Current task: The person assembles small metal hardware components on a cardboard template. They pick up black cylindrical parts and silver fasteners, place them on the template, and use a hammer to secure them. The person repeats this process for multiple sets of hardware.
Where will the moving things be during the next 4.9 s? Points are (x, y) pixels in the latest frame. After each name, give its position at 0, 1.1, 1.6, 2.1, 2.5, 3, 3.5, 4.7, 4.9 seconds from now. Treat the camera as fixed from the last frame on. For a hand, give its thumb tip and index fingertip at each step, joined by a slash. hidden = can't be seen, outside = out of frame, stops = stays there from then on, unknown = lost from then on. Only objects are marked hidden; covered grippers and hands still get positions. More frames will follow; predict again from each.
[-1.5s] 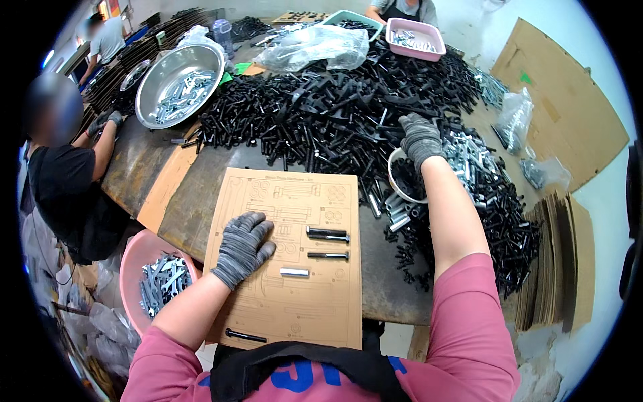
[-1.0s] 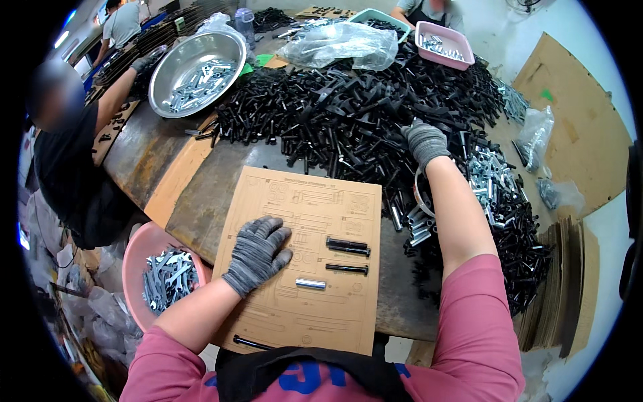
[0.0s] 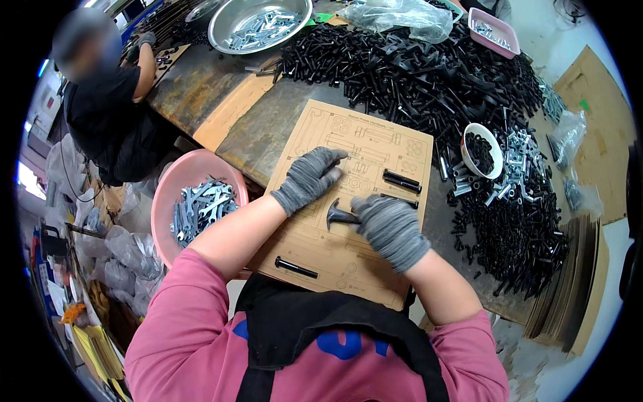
black T-head bolt: hidden (309, 224) (305, 240) (293, 241) (295, 242) stops
left hand: (340, 173)/(343, 158) (276, 233)/(282, 217) (268, 254)/(278, 227) (299, 231)/(303, 201) (432, 244)/(450, 228) (442, 229)/(448, 228) (409, 191)/(422, 190) (336, 148)/(344, 139) (332, 147)/(338, 136)
right hand: (357, 221)/(360, 202) (333, 246)/(332, 230) (339, 258)/(339, 248) (445, 257)/(449, 248) (468, 266)/(478, 259) (463, 255)/(473, 247) (468, 246)/(470, 240) (369, 165)/(370, 158) (354, 166)/(353, 160)

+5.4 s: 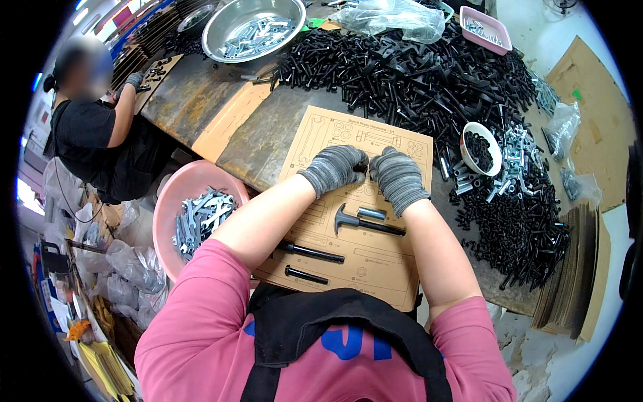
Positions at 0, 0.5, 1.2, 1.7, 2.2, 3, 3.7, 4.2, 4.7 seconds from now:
left hand: (359, 177)/(362, 165) (364, 179)/(369, 163) (438, 219)/(444, 201) (461, 238)/(461, 233) (402, 190)/(413, 184) (324, 165)/(322, 156) (322, 171)/(325, 158) (329, 169)/(330, 159) (326, 172)/(332, 161)
right hand: (381, 171)/(379, 165) (402, 165)/(403, 157) (475, 257)/(482, 250) (471, 252)/(478, 248) (473, 250)/(478, 247) (401, 193)/(402, 188) (339, 156)/(342, 152) (343, 159)/(345, 156) (373, 150)/(375, 147)

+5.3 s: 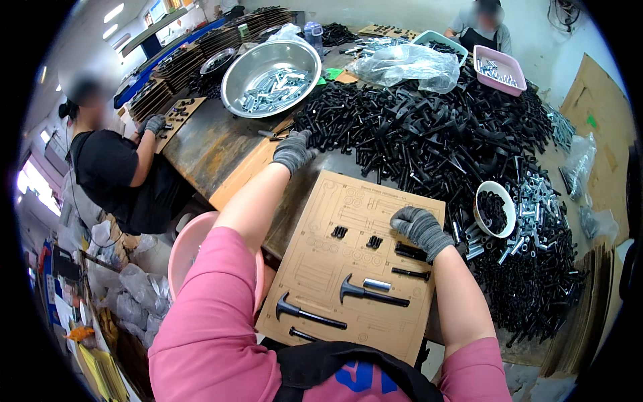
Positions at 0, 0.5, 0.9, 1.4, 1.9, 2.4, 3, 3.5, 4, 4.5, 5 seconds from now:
pair of black bolts: hidden hidden hidden (314, 145) (373, 173) (357, 202) (362, 211) (355, 210) (355, 210) (355, 211) (358, 217)
pair of black bolts: hidden hidden hidden hidden (373, 204) (387, 211) (399, 217) (398, 216) (401, 214) (397, 220) (387, 225)
left hand: (320, 154)/(312, 135) (327, 140)/(321, 124) (323, 145)/(318, 132) (321, 134)/(318, 128) (374, 179)/(373, 169) (353, 196)/(348, 191) (350, 204)/(354, 197) (302, 159)/(300, 151) (389, 218)/(391, 209) (347, 212)/(354, 200) (348, 215)/(358, 208)
right hand: (395, 224)/(396, 221) (395, 224)/(396, 223) (396, 224)/(397, 222) (395, 221)/(397, 219) (370, 214)/(367, 210) (404, 221)/(405, 210) (402, 220)/(405, 210) (404, 224)/(406, 214) (403, 213)/(407, 209) (398, 227)/(399, 213) (395, 230)/(394, 218)

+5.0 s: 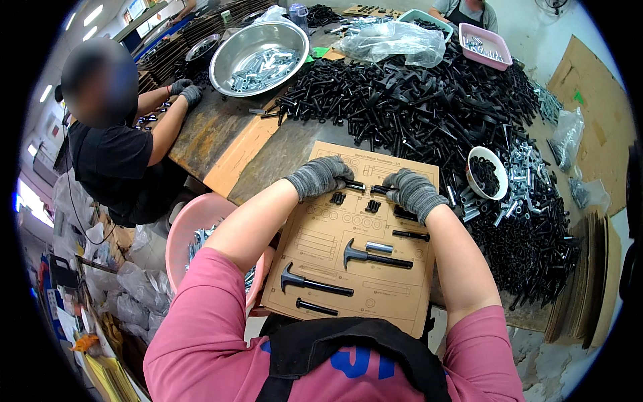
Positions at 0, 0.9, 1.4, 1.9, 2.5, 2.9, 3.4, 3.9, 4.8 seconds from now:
silver open-end wrench: hidden hidden hidden (217, 202) (326, 165) (327, 170) (317, 164) (313, 179) (313, 179)
left hand: (342, 184)/(351, 177) (228, 246)/(223, 242) (240, 245)/(233, 234) (211, 193)/(210, 193) (315, 165)/(313, 160) (320, 182)/(312, 174) (324, 177)/(312, 171) (313, 163)/(310, 158) (347, 166)/(350, 159)
right hand: (389, 196)/(387, 185) (434, 209)/(433, 200) (441, 220)/(440, 210) (499, 182)/(502, 171) (478, 166)/(480, 158) (483, 160)/(484, 156) (394, 151)/(391, 147) (350, 161)/(357, 156) (359, 170)/(368, 168)

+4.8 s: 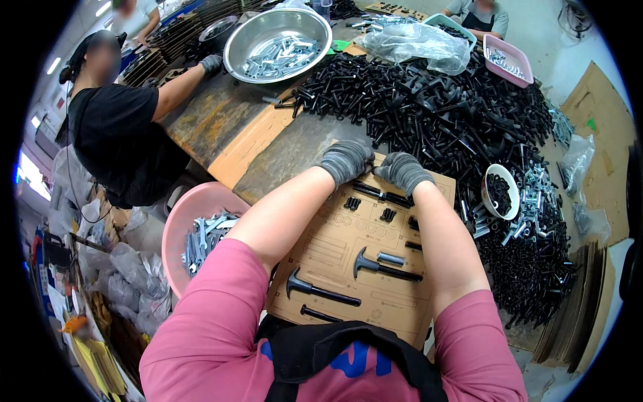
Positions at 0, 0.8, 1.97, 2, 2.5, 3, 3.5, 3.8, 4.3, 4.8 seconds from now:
printed cardboard template: (367, 239) (367, 239) (367, 239) (367, 239) (367, 239) (367, 239) (367, 239) (368, 239) (363, 237) (282, 209)
bunch of black washers: (372, 168) (373, 172) (367, 170) (369, 170) (368, 170) (237, 115) stops
left hand: (362, 168)/(366, 161) (363, 162)/(369, 158) (355, 168)/(356, 165) (356, 168)/(356, 165) (358, 166)/(356, 165) (355, 157)/(355, 152) (297, 168)/(309, 176) (259, 274)/(259, 262) (260, 288)/(264, 285) (203, 266)/(220, 245)
right hand: (373, 174)/(382, 171) (390, 164)/(388, 161) (393, 177)/(393, 173) (394, 179)/(392, 173) (371, 170)/(376, 167) (442, 161)/(441, 155) (492, 196)/(493, 189) (443, 272)/(442, 258) (439, 270)/(433, 253) (357, 244)/(350, 227)

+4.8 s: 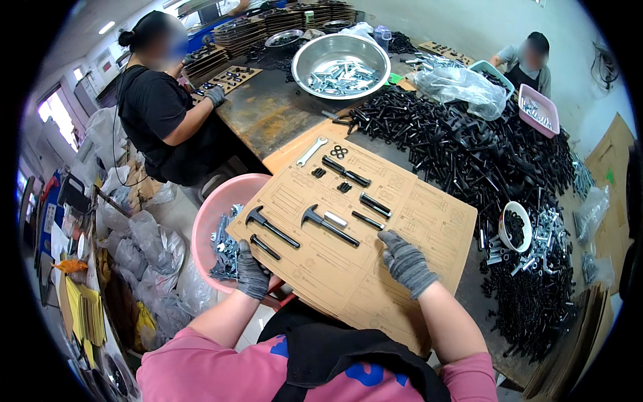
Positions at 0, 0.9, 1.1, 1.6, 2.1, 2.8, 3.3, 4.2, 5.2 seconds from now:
printed cardboard template: (323, 209) (280, 175) (276, 163) (270, 154) (297, 161) stops
black hex bolt: hidden hidden hidden hidden hidden (474, 325) (491, 327) (490, 312) hidden
black round-head bolt: hidden hidden hidden hidden hidden hidden (460, 310) (481, 308) (330, 216)
left hand: (241, 241)/(260, 228) (216, 193)/(229, 185) (212, 177)/(221, 173) (212, 187)/(218, 181) (304, 166)/(306, 152) (463, 310)/(465, 306) (458, 311)/(458, 304) (481, 308)/(479, 309) (325, 218)/(330, 214)
right hand: (385, 250)/(381, 235) (383, 226)/(380, 213) (426, 262)/(426, 246) (476, 306)/(479, 296) (517, 337)/(525, 331) (478, 336)/(480, 323) (474, 341)/(478, 334) (467, 326)/(468, 320) (510, 345)/(514, 346)

